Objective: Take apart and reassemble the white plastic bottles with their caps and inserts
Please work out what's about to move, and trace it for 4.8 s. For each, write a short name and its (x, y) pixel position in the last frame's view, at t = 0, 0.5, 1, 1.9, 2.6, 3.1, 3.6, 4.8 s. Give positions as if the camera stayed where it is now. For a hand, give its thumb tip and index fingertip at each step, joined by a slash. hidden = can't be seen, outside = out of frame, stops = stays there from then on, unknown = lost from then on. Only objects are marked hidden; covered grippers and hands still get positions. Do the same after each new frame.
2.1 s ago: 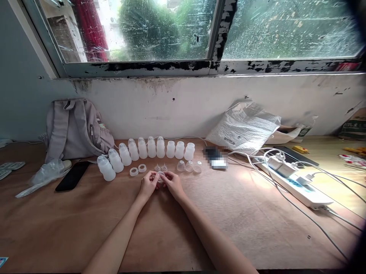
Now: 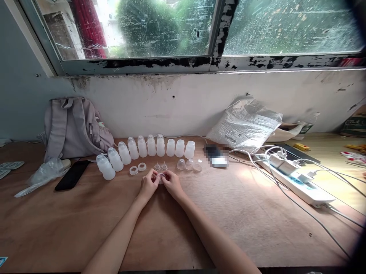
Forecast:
white plastic bottle: (170, 148) (170, 148) (170, 148) (169, 149) (174, 179) (165, 177) (167, 179) (168, 186)
white screw ring: (161, 179) (160, 179) (158, 178) (148, 173) (153, 173) (155, 172) (156, 174) (158, 175)
clear pointed nipple insert: (161, 177) (160, 177) (158, 176) (148, 172) (152, 172) (152, 171) hidden (155, 171)
left hand: (160, 176)/(159, 177) (160, 178)/(160, 175) (159, 180)/(159, 174) (149, 171)/(148, 165) (150, 169)/(154, 165) (152, 167)/(154, 169) (155, 170)/(154, 170) (155, 172)/(157, 169)
right hand: (162, 176)/(160, 177) (163, 175)/(161, 177) (162, 178)/(159, 176) (171, 150)/(171, 142) (173, 175)/(178, 164) (164, 185)/(166, 172) (165, 185)/(167, 172) (167, 180)/(166, 182)

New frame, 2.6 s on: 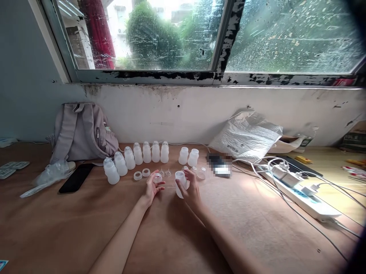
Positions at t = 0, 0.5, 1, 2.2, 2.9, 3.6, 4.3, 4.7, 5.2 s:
white plastic bottle: (181, 185) (171, 183) (173, 185) (174, 192) (172, 191) (174, 201) (171, 202) (171, 191) (162, 183)
white screw ring: (158, 179) (160, 178) (162, 179) (164, 181) (162, 185) (159, 191) (160, 192) (165, 177) (158, 170)
clear pointed nipple insert: (157, 177) (158, 176) hidden (161, 177) (156, 179) (153, 184) (153, 184) (163, 170) (157, 165)
left hand: (155, 174)/(159, 170) (157, 173)/(159, 175) (161, 175)/(160, 175) (161, 178)/(162, 174) (162, 177)/(163, 176) (163, 185)/(162, 179) (163, 185)/(162, 187) (167, 179)/(168, 176) (161, 176)/(163, 176)
right hand: (179, 181)/(184, 171) (169, 191)/(172, 178) (171, 191)/(172, 178) (172, 186)/(170, 188) (169, 191)/(168, 187) (169, 193)/(166, 200) (166, 199)/(169, 200) (173, 184)/(165, 188) (185, 177)/(187, 171)

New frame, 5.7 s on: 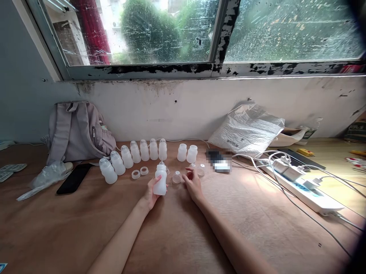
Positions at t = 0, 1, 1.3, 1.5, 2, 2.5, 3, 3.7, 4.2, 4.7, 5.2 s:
white plastic bottle: (160, 183) (165, 188) (165, 187) (164, 187) (165, 190) (164, 190) (166, 194) (162, 180) (173, 152) stops
white screw ring: (161, 169) (176, 179) (176, 178) (176, 181) (180, 191) (179, 191) (179, 195) (172, 177) (175, 144) (172, 145) (172, 145)
clear pointed nipple insert: (162, 164) (181, 175) (181, 175) (182, 179) (186, 191) (185, 191) (185, 196) (178, 176) hidden hidden hidden
clear dome cap: (177, 177) (183, 174) (182, 175) (184, 178) (189, 192) (187, 191) (187, 195) (179, 176) (176, 141) (173, 142) (172, 141)
left hand: (160, 176)/(163, 177) (170, 183)/(169, 179) (170, 183)/(169, 179) (170, 184)/(169, 179) (170, 185)/(170, 181) (165, 180)/(167, 182) (159, 181)/(164, 188) (153, 173)/(157, 174) (152, 177)/(149, 169) (151, 179)/(147, 169) (152, 178)/(152, 177)
right hand: (183, 175)/(185, 169) (188, 172)/(186, 170) (185, 173)/(184, 171) (189, 171)/(184, 172) (189, 169)/(178, 180) (188, 171)/(176, 183) (182, 175)/(179, 187) (180, 175)/(179, 174) (175, 146)/(175, 141) (173, 144)/(173, 141) (169, 159)/(168, 153)

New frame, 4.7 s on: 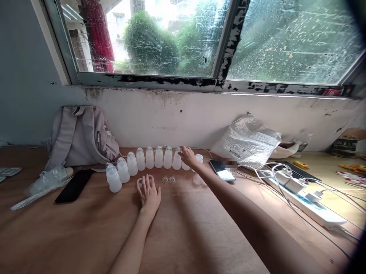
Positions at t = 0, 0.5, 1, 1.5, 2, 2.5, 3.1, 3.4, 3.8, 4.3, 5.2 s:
white screw ring: (149, 178) (150, 181) (162, 187) (176, 193) (179, 196) (180, 197) (179, 196) (180, 193) (181, 196) stops
clear pointed nipple insert: (172, 179) (172, 179) (179, 190) (181, 195) stops
left hand: (158, 188)/(153, 177) (159, 187)/(159, 186) (167, 190)/(168, 185) (179, 196)/(177, 187) (183, 201)/(182, 190) (183, 202)/(184, 191) (176, 189)/(176, 188) (182, 195)/(181, 191) (181, 196)/(181, 195) stops
right hand: (180, 153)/(179, 149) (177, 167)/(175, 161) (179, 194)/(179, 190) (182, 200)/(180, 194) (182, 202)/(181, 195) (189, 200)/(183, 193) (184, 196)/(181, 194) (184, 194)/(184, 196) (184, 194)/(184, 196) (184, 195)/(180, 193) (183, 194)/(179, 195)

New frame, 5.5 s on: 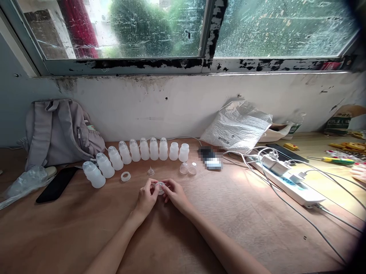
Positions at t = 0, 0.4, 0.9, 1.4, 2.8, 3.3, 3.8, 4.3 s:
left hand: (159, 186)/(159, 185) (161, 188)/(161, 190) (162, 189)/(163, 182) (161, 189)/(162, 183) (160, 189)/(161, 183) (162, 193)/(165, 184) (162, 194)/(165, 182) (160, 189)/(164, 182)

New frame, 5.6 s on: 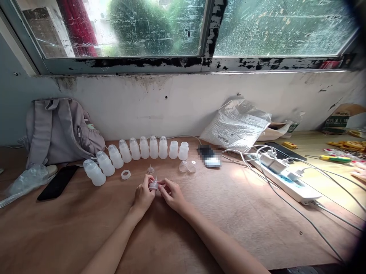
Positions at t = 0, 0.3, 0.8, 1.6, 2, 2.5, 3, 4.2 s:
white plastic bottle: (173, 150) (173, 150) (173, 150) (173, 150) (173, 150) (173, 150) (172, 151) (162, 180)
white screw ring: (154, 186) (156, 186) (157, 190) (159, 189) (152, 183) (144, 183) (142, 181) (148, 178)
clear pointed nipple insert: (156, 180) (158, 182) (160, 186) (160, 186) (152, 180) (145, 180) (142, 178) (147, 177)
left hand: (155, 185)/(154, 181) (156, 185)/(157, 182) (156, 189)/(160, 186) (155, 187)/(159, 185) (149, 182)/(154, 177) (142, 181)/(147, 175) (140, 182)/(145, 176) (146, 176)/(142, 169)
right hand: (160, 186)/(158, 186) (164, 180)/(162, 177) (163, 180)/(163, 182) (166, 177)/(165, 175) (168, 178)/(165, 173) (167, 177)/(164, 167) (173, 154)/(173, 147) (160, 187)/(163, 174)

